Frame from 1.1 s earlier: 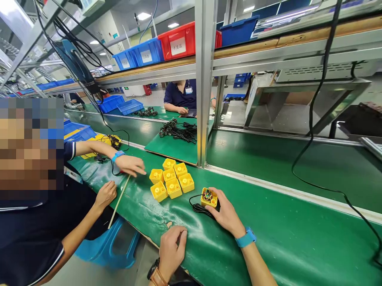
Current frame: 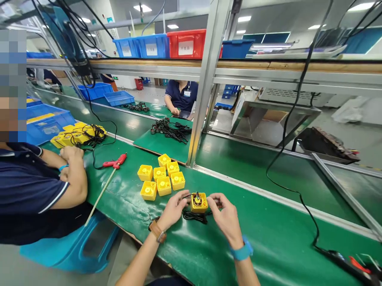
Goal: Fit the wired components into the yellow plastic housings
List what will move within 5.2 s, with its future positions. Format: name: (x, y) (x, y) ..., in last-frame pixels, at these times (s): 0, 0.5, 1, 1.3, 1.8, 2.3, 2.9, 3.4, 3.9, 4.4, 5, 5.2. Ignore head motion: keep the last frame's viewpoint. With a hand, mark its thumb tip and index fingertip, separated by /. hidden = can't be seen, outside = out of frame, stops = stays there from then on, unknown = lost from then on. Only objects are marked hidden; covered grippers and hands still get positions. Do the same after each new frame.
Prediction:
yellow plastic housing with wired components: (199, 203) (202, 202) (208, 201) (208, 201) (205, 206) (201, 221) (203, 223) (202, 221) (204, 221) (202, 223) (198, 218) (197, 216)
bundled black cable: (195, 217) (195, 217) (195, 217) (195, 217) (218, 222) (227, 208) (225, 204) (232, 207) (240, 207) (231, 208) (213, 192) (215, 194)
left hand: (188, 197)/(189, 191) (196, 210)/(194, 202) (202, 231)/(209, 233) (181, 195)/(181, 198) (203, 215)/(201, 199) (197, 236)/(194, 213) (199, 234)/(198, 213) (196, 231)/(197, 219) (196, 232)/(196, 216) (192, 232)/(193, 213) stops
right hand: (207, 198)/(208, 200) (205, 208)/(202, 199) (178, 225)/(178, 219) (169, 251)/(169, 244) (216, 212)/(212, 206) (208, 220)/(203, 219) (208, 213)/(207, 220) (216, 212)/(206, 214) (205, 222)/(204, 220) (199, 230)/(198, 225) (200, 228)/(199, 219) (199, 227)/(198, 221)

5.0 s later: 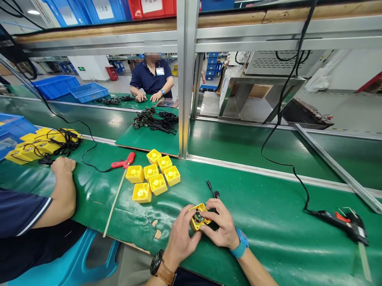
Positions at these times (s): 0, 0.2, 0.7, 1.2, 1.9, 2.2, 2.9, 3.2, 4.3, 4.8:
yellow plastic housing with wired components: (199, 217) (197, 214) (201, 223) (203, 219) (205, 226) (201, 220) (195, 209) (192, 219) (204, 258) (205, 259)
bundled black cable: (215, 195) (215, 194) (224, 206) (223, 199) (222, 202) (219, 202) (213, 201) (208, 216) (228, 235) (231, 244)
left hand: (194, 226)/(194, 209) (193, 227)/(194, 208) (193, 225)/(196, 211) (198, 227)/(198, 216) (197, 229)/(197, 218) (194, 226)/(185, 203) (190, 220)/(185, 202) (196, 226)/(188, 203) (199, 263)/(206, 237) (209, 264)/(207, 242)
right hand: (202, 223)/(200, 213) (201, 223)/(199, 216) (201, 224)/(198, 217) (211, 204)/(210, 212) (196, 234)/(197, 214) (194, 228)/(197, 213) (192, 209)/(194, 200) (200, 231)/(196, 223) (208, 244)/(221, 261) (211, 251)/(222, 272)

